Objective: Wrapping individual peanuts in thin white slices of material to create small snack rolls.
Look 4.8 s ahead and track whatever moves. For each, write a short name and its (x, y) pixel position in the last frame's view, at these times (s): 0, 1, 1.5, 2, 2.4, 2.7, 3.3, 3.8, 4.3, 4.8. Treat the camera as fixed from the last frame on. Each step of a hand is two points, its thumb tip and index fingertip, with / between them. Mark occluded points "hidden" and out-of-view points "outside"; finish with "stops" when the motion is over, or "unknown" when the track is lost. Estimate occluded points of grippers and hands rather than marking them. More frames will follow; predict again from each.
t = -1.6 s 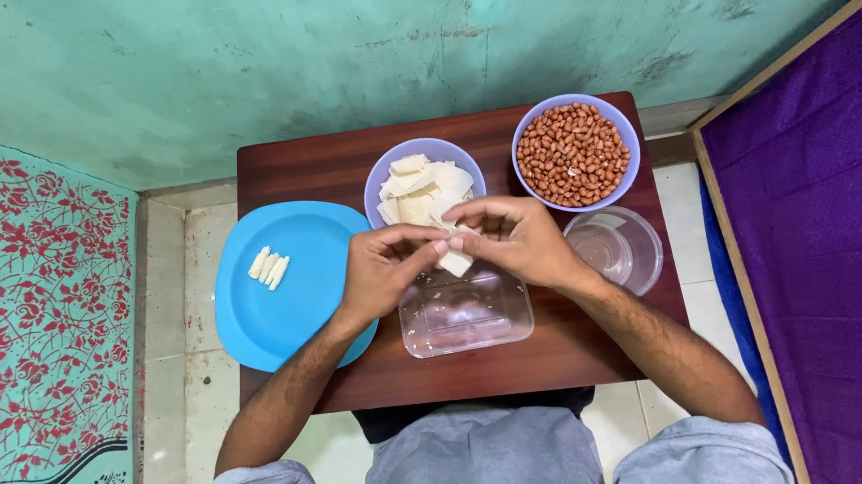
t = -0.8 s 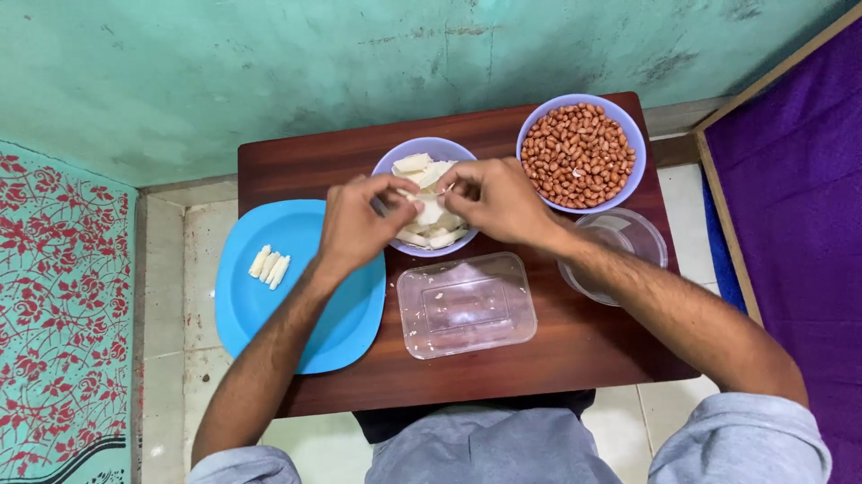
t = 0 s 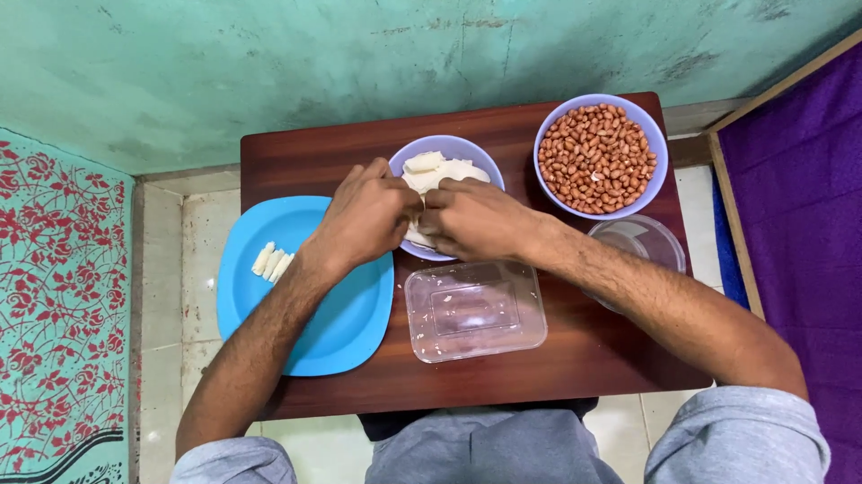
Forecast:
thin white slice: hidden (439, 222) (453, 223) (445, 221) (444, 219) (447, 217) (452, 214) (461, 229) (499, 289) (504, 307)
left hand: (402, 223)/(408, 215) (431, 213)/(435, 208) (434, 221)/(450, 220) (445, 230)/(445, 209) (439, 227)/(444, 203) (437, 227)/(444, 202) (444, 223)/(450, 201) (442, 225)/(436, 206) (484, 304)/(490, 289) (494, 319)/(498, 312)
right hand: (438, 241)/(433, 224) (451, 227)/(451, 210) (470, 231)/(466, 200) (471, 220)/(460, 215) (470, 220)/(459, 212) (473, 221)/(460, 210) (477, 220)/(461, 206) (479, 242)/(469, 217) (509, 298)/(502, 274) (517, 317)/(511, 305)

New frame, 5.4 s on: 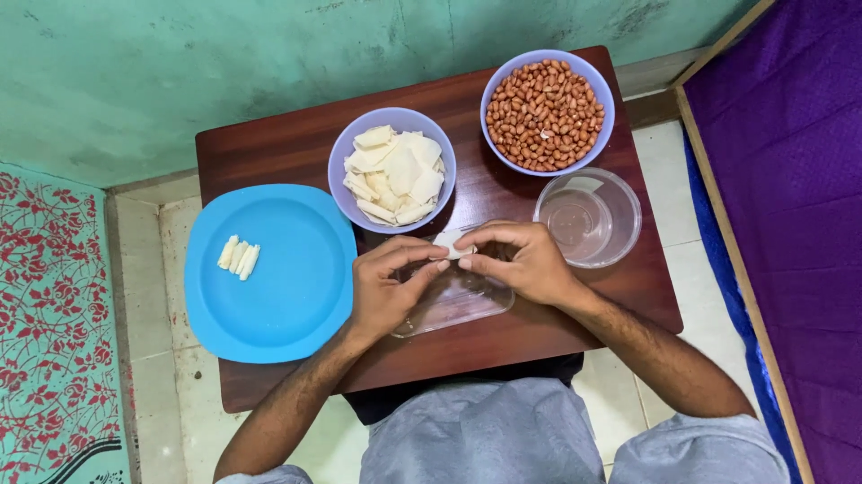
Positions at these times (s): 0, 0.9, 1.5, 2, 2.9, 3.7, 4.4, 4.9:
thin white slice: (453, 245) (452, 255) (449, 264) (450, 263) (465, 282) stops
left hand: (445, 265)/(445, 255) (443, 270)/(445, 257) (444, 275)/(442, 257) (442, 268)/(443, 262) (448, 264)/(453, 259) (475, 266)/(476, 252) (532, 146)/(529, 133) (543, 139)/(545, 118)
right hand: (466, 266)/(461, 250) (469, 259)/(463, 245) (463, 263)/(455, 253) (461, 265)/(456, 259) (480, 264)/(465, 254) (517, 228)/(505, 214) (563, 149)/(558, 129) (595, 103)/(584, 94)

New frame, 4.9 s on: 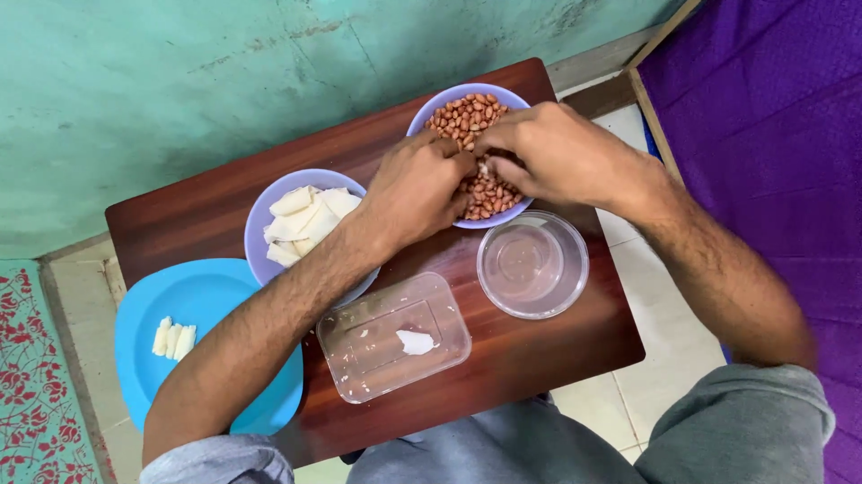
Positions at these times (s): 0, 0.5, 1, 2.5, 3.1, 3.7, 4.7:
reddish-brown peanut: hidden hidden hidden hidden (410, 358) (398, 363) (392, 369)
left hand: (463, 196)/(462, 174) (475, 202)/(476, 188) (460, 190)/(456, 174) (399, 369)/(398, 366) (394, 357)/(394, 343) (387, 362)/(381, 342) (385, 365)/(380, 347)
right hand: (498, 168)/(488, 157) (509, 186)/(512, 179) (493, 192)/(504, 185) (418, 367)/(421, 361) (418, 360)/(417, 353) (411, 368)/(411, 361) (401, 367)/(407, 364)

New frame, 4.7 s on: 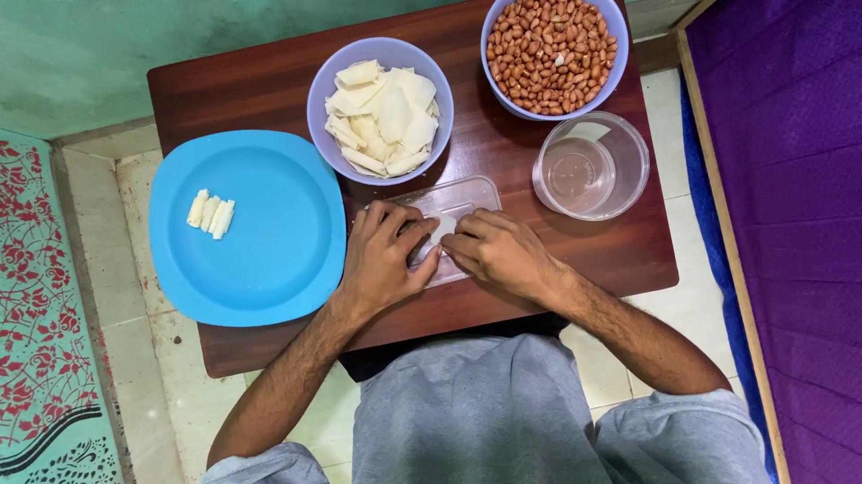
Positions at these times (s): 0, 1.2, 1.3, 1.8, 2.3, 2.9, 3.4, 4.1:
right hand: (451, 248)/(457, 247) (441, 239)/(450, 238) (441, 238)/(450, 237) (449, 238)/(451, 238) (442, 232)/(453, 232) (444, 233)/(456, 235) (449, 234)/(453, 232) (453, 228)/(457, 230)

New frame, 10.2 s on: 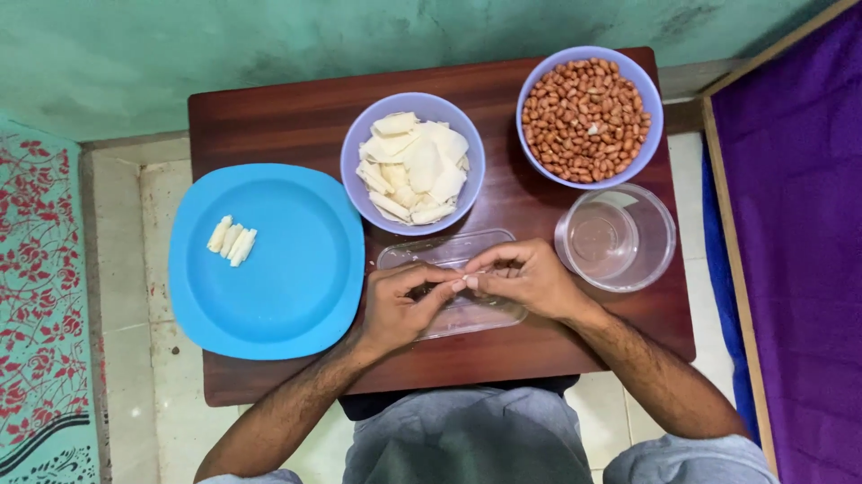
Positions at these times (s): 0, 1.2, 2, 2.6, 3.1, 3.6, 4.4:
thin white slice: (466, 277) (459, 273) (457, 275) (448, 278) (306, 327) (244, 299) (224, 278)
left hand: (461, 285)/(461, 279) (456, 280)/(456, 265) (450, 279)/(451, 277) (428, 304)/(426, 307) (284, 345)/(278, 348) (233, 310)/(229, 306) (225, 288)/(221, 287)
right hand: (473, 286)/(468, 269) (468, 272)/(468, 274) (461, 278)/(459, 275) (452, 291)/(449, 282) (320, 332)/(317, 327) (244, 278)/(259, 281) (219, 259)/(241, 266)

